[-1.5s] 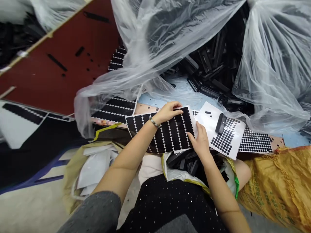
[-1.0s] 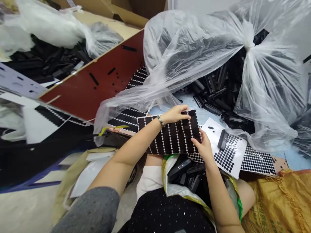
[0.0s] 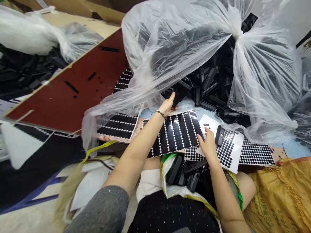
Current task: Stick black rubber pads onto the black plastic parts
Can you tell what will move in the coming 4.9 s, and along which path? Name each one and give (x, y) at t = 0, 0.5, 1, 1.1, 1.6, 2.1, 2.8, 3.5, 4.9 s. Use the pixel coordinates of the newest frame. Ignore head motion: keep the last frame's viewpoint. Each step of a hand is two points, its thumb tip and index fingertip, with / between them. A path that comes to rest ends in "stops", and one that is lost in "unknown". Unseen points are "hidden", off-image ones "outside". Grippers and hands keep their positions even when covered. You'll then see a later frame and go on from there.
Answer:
black plastic part: (220, 135) (220, 135) (220, 135) (220, 135) (220, 135) (220, 135) (220, 135) (220, 135) (188, 137)
black plastic part: (177, 98) (192, 130) (188, 144) (187, 145) (187, 147) (187, 148) (180, 134) (192, 143) (175, 169)
left hand: (175, 92)/(175, 98) (194, 130)/(193, 130) (195, 149)/(191, 137) (196, 150)/(191, 139) (197, 153)/(192, 141) (194, 156)/(189, 141) (182, 137)/(180, 132) (192, 148)/(192, 140) (189, 139)/(189, 133)
right hand: (198, 134)/(203, 127) (200, 143)/(200, 146) (205, 144)/(205, 147) (203, 145)/(202, 149) (200, 146)/(199, 149) (196, 146)/(199, 133) (202, 147)/(200, 147) (197, 145)/(199, 146) (201, 139)/(202, 139)

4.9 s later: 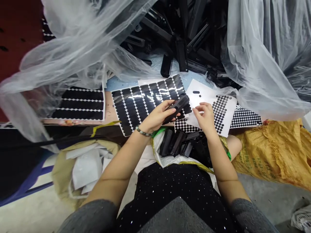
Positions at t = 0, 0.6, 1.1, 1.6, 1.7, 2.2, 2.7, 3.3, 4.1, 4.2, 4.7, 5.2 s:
black plastic part: (176, 108) (181, 113) (181, 113) (184, 114) (183, 114) (176, 153) stops
black plastic part: (166, 65) (166, 65) (166, 65) (166, 65) (166, 65) (166, 65) (164, 68) (184, 112) (185, 117) (185, 116) (186, 117) (173, 113)
left hand: (178, 109)/(178, 103) (181, 118)/(183, 109) (181, 119)/(183, 109) (184, 121)/(184, 111) (184, 121)/(183, 111) (181, 89)/(183, 86) (167, 76)/(164, 81) (183, 113)/(183, 112) (183, 117)/(184, 114) (184, 118)/(184, 115) (183, 119)/(183, 116) (172, 115)/(170, 113)
right hand: (192, 108)/(194, 108) (189, 109)/(192, 112) (189, 111)/(192, 114) (187, 113)/(198, 95) (188, 113)/(191, 99) (196, 120)/(190, 118) (185, 108)/(187, 108) (195, 104)/(195, 106) (193, 109)/(194, 112) (194, 108)/(194, 111) (195, 109)/(193, 101) (189, 112)/(186, 112)

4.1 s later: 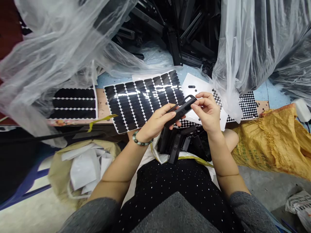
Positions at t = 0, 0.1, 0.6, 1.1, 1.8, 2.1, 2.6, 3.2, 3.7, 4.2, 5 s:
white sheet of round black pads: (204, 100) (204, 100) (204, 100) (204, 100) (204, 100) (204, 100) (204, 102) (205, 100) (207, 107) (207, 103) (207, 103)
black plastic part: (181, 111) (181, 111) (183, 112) (169, 109) (172, 108) (173, 108) (195, 156) (195, 156) (195, 156) (195, 156) hidden
black plastic part: (175, 49) (175, 49) (175, 49) (175, 49) (175, 49) (175, 49) (175, 49) (175, 49) (177, 40) (167, 55) (174, 117)
left hand: (179, 112)/(181, 109) (180, 112)/(181, 110) (179, 114)/(180, 111) (169, 110)/(166, 109) (170, 113)/(171, 109) (172, 115)/(173, 108) (171, 104)/(177, 99) (186, 120)/(187, 110) (182, 62)/(188, 64) (168, 57)/(162, 61) (172, 122)/(175, 116)
right hand: (189, 104)/(191, 106) (190, 103)/(190, 105) (191, 103)/(189, 95) (186, 108)/(183, 107) (175, 107)/(179, 109) (171, 109)/(178, 111) (185, 110)/(189, 98) (220, 108)/(233, 101) (230, 105)/(238, 97) (190, 117)/(187, 118) (175, 121)/(177, 122)

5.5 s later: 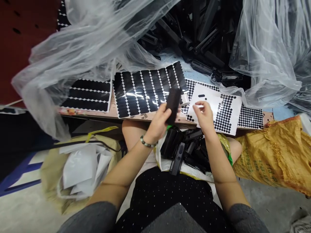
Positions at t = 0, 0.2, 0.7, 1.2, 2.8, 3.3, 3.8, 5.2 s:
black plastic part: (172, 107) (173, 84) (174, 104) (175, 109) (186, 145) stops
black plastic part: hidden hidden hidden hidden hidden (192, 75) (181, 110) (181, 99)
left hand: (173, 108)/(175, 105) (173, 85)/(174, 84) (181, 108)/(175, 95) (186, 115)/(177, 102) (203, 71)/(208, 70) (194, 74)/(198, 73) (182, 113)/(184, 110) (189, 100)/(180, 89)
right hand: (189, 105)/(193, 105) (185, 93)/(187, 93) (194, 102)/(196, 107) (190, 107)/(190, 112) (210, 123)/(207, 123) (192, 120)/(195, 120) (186, 113)/(187, 116) (200, 94)/(199, 102)

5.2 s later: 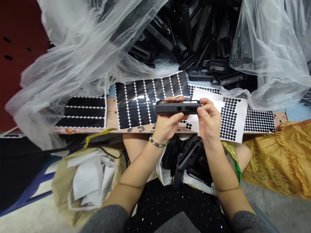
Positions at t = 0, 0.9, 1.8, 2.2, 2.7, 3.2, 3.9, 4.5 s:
black plastic part: (178, 107) (177, 112) (184, 169) stops
black plastic part: hidden hidden (192, 64) (190, 84) (167, 120) (179, 127) (175, 91) (173, 110)
left hand: (184, 113)/(175, 100) (188, 119)/(174, 108) (203, 81)/(206, 74) (192, 96)/(187, 89) (171, 131)/(168, 120) (182, 138)/(180, 124) (177, 98)/(176, 92) (179, 116)/(175, 99)
right hand: (197, 105)/(198, 112) (193, 111)/(202, 93) (200, 127)/(198, 127) (190, 125)/(187, 125) (189, 122)/(191, 123) (181, 132)/(183, 133) (187, 97)/(192, 98) (195, 106)/(198, 111)

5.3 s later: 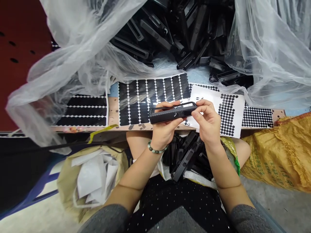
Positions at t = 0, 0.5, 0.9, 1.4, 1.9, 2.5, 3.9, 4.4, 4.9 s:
black plastic part: (173, 113) (174, 113) (175, 113) (173, 114) (175, 124) (186, 156) hidden hidden hidden
black plastic part: hidden hidden hidden hidden hidden hidden hidden (165, 89) (121, 112)
left hand: (183, 120)/(171, 106) (185, 119)/(173, 105) (186, 121)/(174, 107) (183, 119)/(170, 109) (185, 132)/(173, 120) (193, 129)/(197, 127) (192, 63)/(189, 55) (171, 90)/(164, 91) (134, 115)/(129, 107)
right hand: (191, 109)/(193, 115) (193, 110)/(195, 116) (193, 110)/(194, 114) (189, 116)/(200, 96) (202, 112)/(197, 107) (209, 132)/(199, 128) (230, 115)/(223, 127) (216, 118)/(213, 127) (211, 123)/(209, 128)

